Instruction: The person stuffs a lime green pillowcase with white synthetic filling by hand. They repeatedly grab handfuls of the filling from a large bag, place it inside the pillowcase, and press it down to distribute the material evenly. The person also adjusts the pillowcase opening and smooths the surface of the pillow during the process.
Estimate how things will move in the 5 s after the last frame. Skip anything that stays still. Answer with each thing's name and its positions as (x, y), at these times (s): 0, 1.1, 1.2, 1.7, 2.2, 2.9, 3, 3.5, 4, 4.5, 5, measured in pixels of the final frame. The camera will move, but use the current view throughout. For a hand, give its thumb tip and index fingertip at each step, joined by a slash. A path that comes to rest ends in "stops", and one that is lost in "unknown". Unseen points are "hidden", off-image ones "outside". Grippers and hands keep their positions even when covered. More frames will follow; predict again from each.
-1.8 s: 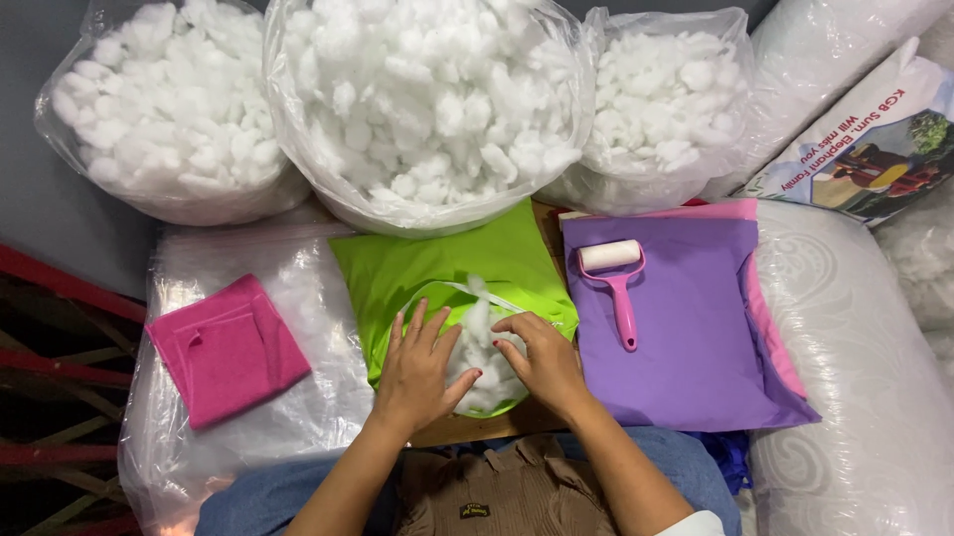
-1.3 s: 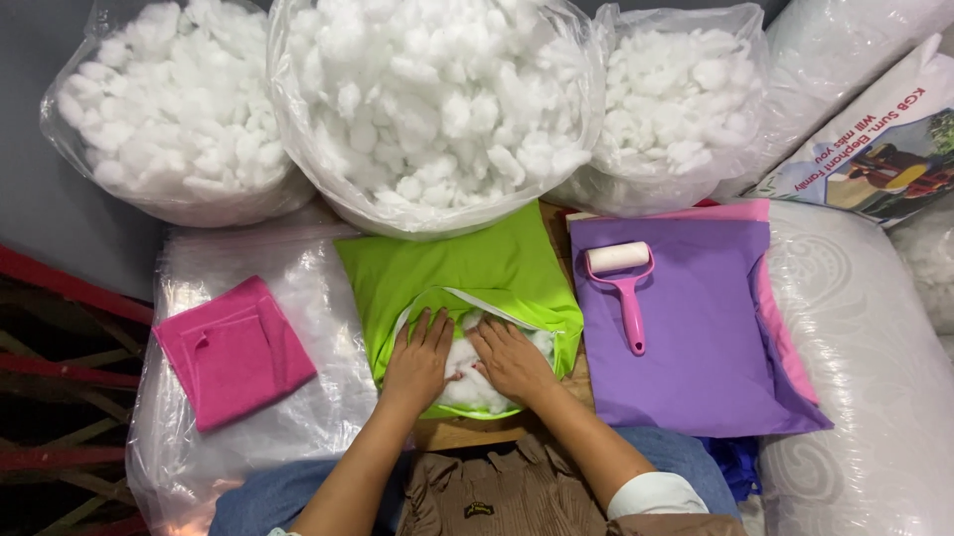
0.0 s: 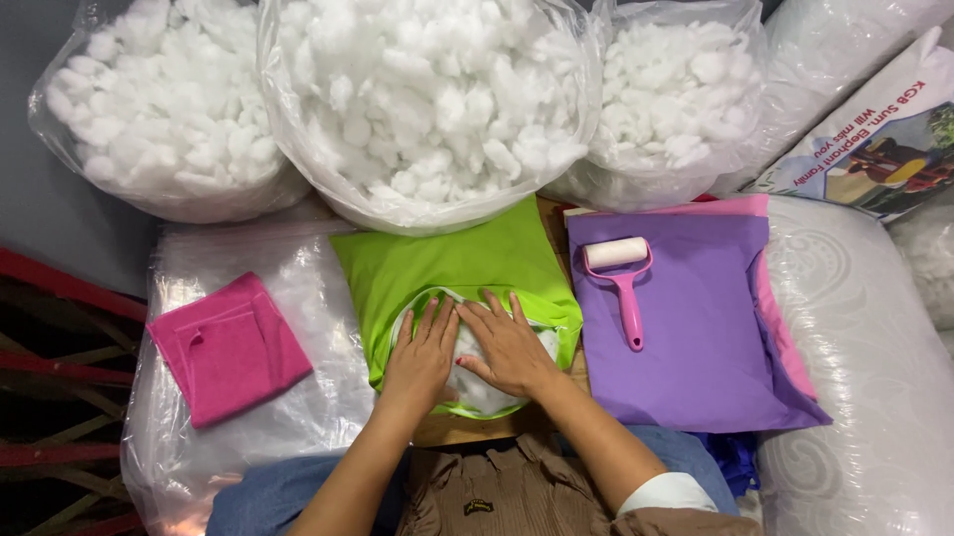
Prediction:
lime green pillowcase: (456, 298) (461, 298) (462, 301) (476, 298) (473, 322) (463, 311) (456, 311) (463, 319) (455, 310) (462, 328) (469, 323)
left hand: (451, 399)/(455, 314) (393, 356)/(396, 335) (389, 350)/(403, 327) (343, 305)/(358, 307) (416, 423)/(420, 428) (388, 385)/(405, 373) (407, 408)/(419, 383) (490, 416)/(464, 364) (455, 336)/(444, 308) (478, 439)/(457, 370) (371, 389)/(369, 377)
right hand: (454, 363)/(456, 310) (560, 341)/(562, 330) (561, 337)/(560, 328) (641, 278)/(636, 261) (617, 327)/(607, 325) (490, 367)/(477, 360) (487, 368)/(483, 365) (497, 398)/(476, 358) (470, 394)/(466, 331) (509, 431)/(510, 343) (617, 328)/(604, 314)

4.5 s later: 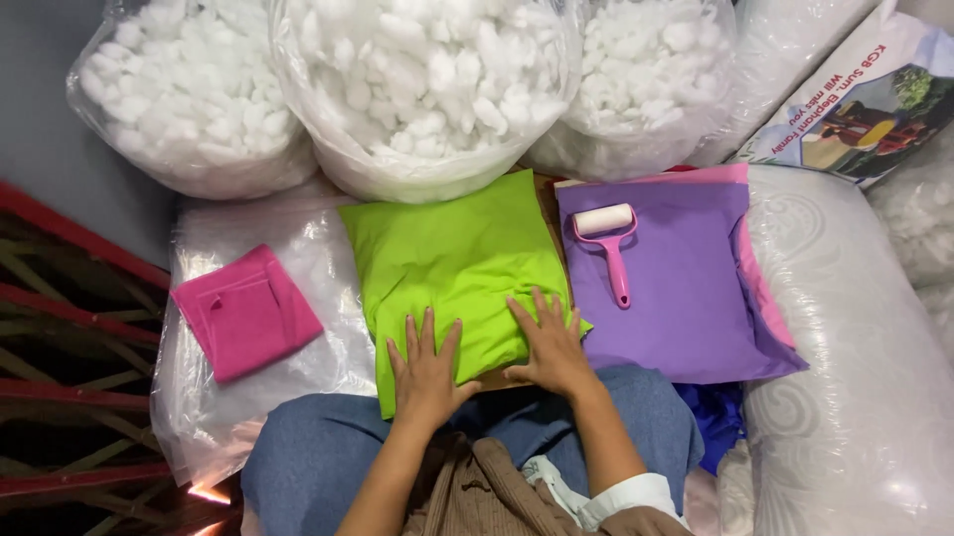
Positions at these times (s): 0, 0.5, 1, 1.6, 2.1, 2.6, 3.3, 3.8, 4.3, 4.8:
lime green pillowcase: (461, 286) (467, 276) (478, 264) (485, 267) (498, 271) (477, 280) (471, 279) (467, 265) (470, 259) (470, 278)
left hand: (478, 385)/(458, 323) (379, 336)/(377, 323) (394, 301)/(412, 251) (373, 289)/(402, 214) (362, 320)/(421, 247) (429, 294)/(428, 247) (394, 253)/(404, 247) (401, 252)/(400, 219) (413, 264)/(422, 235) (431, 276)/(442, 263)
right hand: (507, 380)/(506, 298) (604, 280)/(592, 268) (579, 263)/(560, 216) (603, 238)/(573, 201) (625, 253)/(604, 202) (542, 271)/(527, 243) (524, 271)/(523, 268) (539, 228)/(545, 229) (541, 249)/(520, 223) (526, 252)/(510, 248)

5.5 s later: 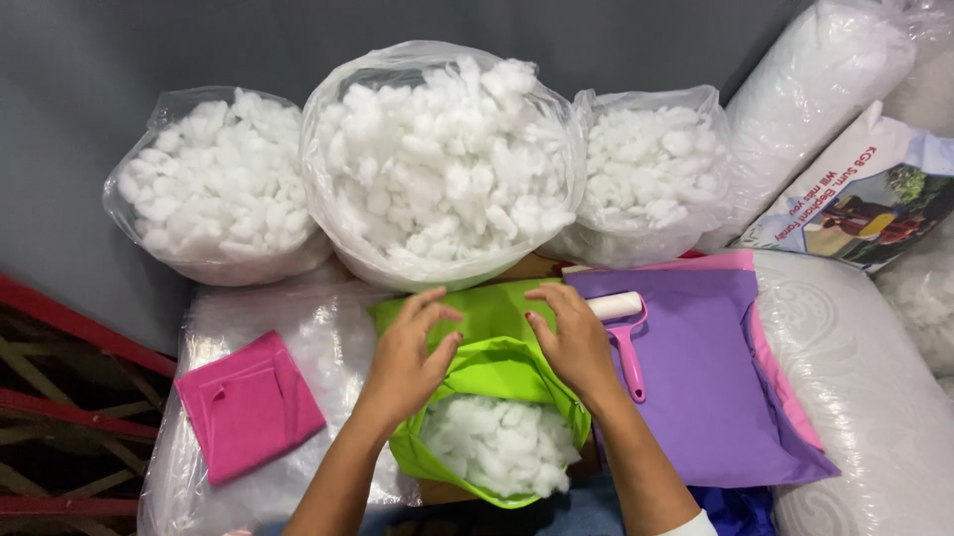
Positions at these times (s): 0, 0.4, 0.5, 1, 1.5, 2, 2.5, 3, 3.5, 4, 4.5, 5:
handful of white synthetic filling: hidden hidden hidden hidden (491, 254) (500, 278) (484, 392) (484, 405) (493, 405) (486, 404) stops
left hand: (453, 338)/(459, 320) (427, 184)/(422, 117) (428, 169)/(428, 173) (425, 172)/(428, 167) (482, 241)/(490, 222) (515, 277)/(520, 267) (453, 402)/(451, 379) (487, 414)/(477, 385) (481, 321)/(488, 310) (481, 425)/(468, 377) (489, 436)/(482, 442) (471, 457)/(478, 409)
right hand: (533, 316)/(527, 297) (455, 203)/(465, 133) (453, 201)/(446, 159) (495, 159)/(488, 146) (502, 221)/(492, 211) (534, 280)/(521, 263) (513, 419)/(501, 368) (500, 419)/(489, 402) (500, 337)/(497, 318) (513, 428)/(507, 385) (515, 405)/(501, 393) (495, 499)/(477, 416)

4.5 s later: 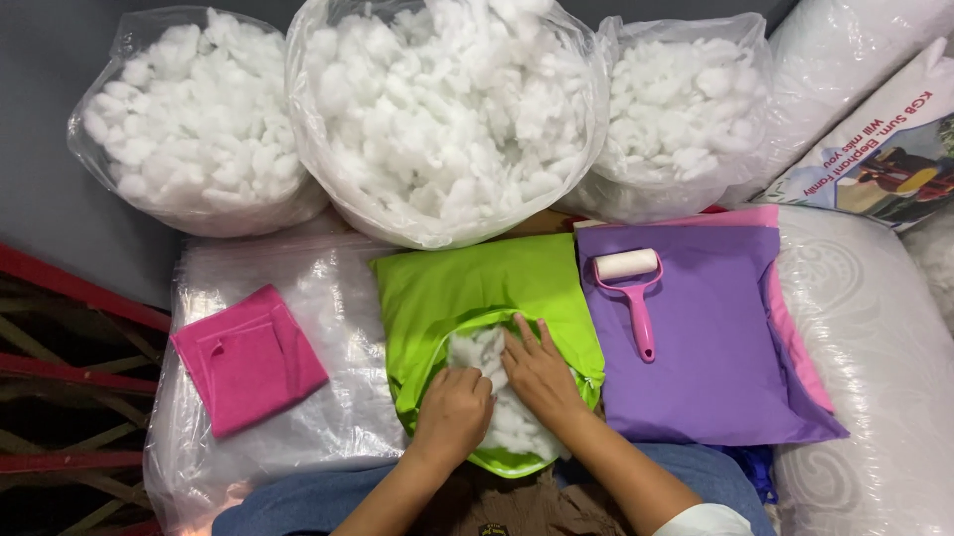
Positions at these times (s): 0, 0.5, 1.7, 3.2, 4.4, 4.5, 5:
lime green pillowcase: (489, 337) (485, 334) (479, 330) (478, 321) stops
left hand: (489, 392)/(482, 398) (471, 411)/(478, 365) (519, 434)/(485, 350) (518, 395)/(478, 341) (516, 432)/(500, 346) (525, 444)/(499, 350) (475, 385)/(455, 361)
right hand: (516, 361)/(502, 348) (495, 452)/(478, 373) (493, 420)/(487, 364) (493, 382)/(491, 353) (566, 398)/(523, 340) (541, 396)/(526, 334) (568, 343)/(554, 327)

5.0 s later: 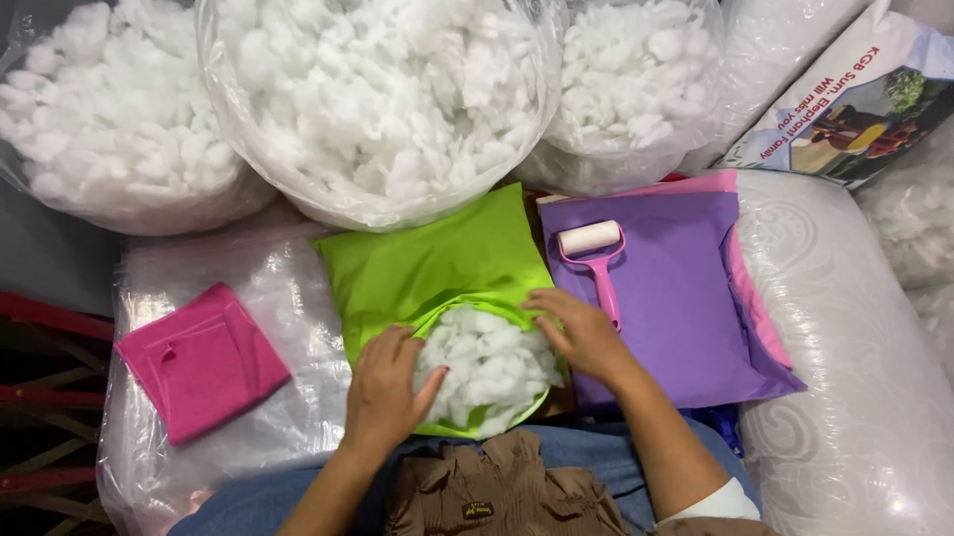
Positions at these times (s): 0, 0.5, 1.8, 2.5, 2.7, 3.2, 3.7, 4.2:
lime green pillowcase: (440, 302) (443, 301) (433, 303) (409, 317) stops
left hand: (444, 369)/(422, 346) (362, 371)/(358, 353) (278, 332)/(291, 299) (482, 339)/(465, 339) (478, 337)/(473, 338) (477, 336)/(474, 333) (479, 334)/(481, 331) (474, 327)/(472, 329)
right hand: (536, 321)/(521, 305) (569, 325)/(570, 321) (563, 308)/(561, 310) (489, 329)/(488, 323) (486, 328)/(484, 322) (500, 315)/(490, 315) (493, 337)/(491, 318) (495, 322)/(494, 316)

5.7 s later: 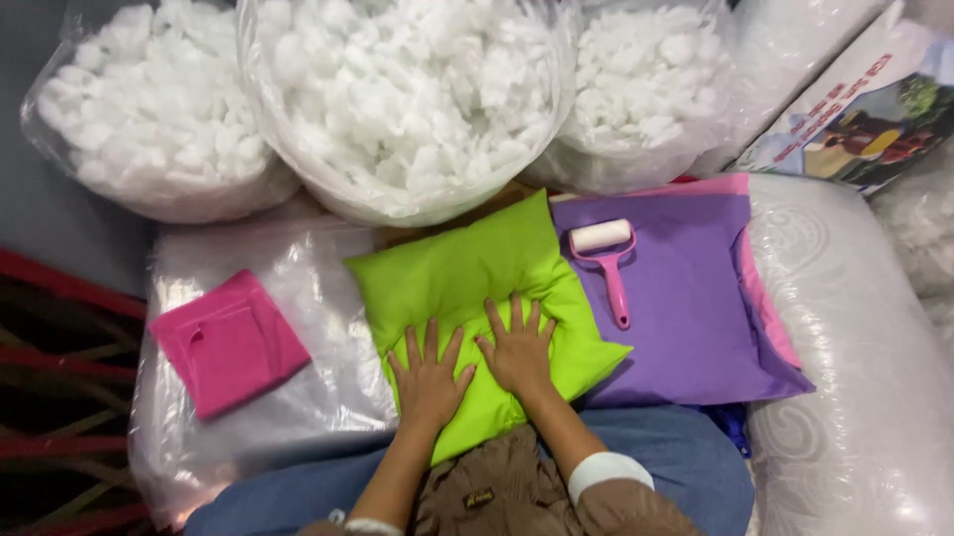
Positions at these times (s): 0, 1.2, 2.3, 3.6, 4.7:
left hand: (471, 365)/(459, 331) (460, 273)/(440, 245) (480, 368)/(468, 337) (474, 271)/(460, 247) (425, 251)/(395, 260)
right hand: (477, 333)/(488, 301) (480, 261)/(489, 236) (497, 357)/(507, 325) (478, 264)/(484, 235) (463, 284)/(475, 254)

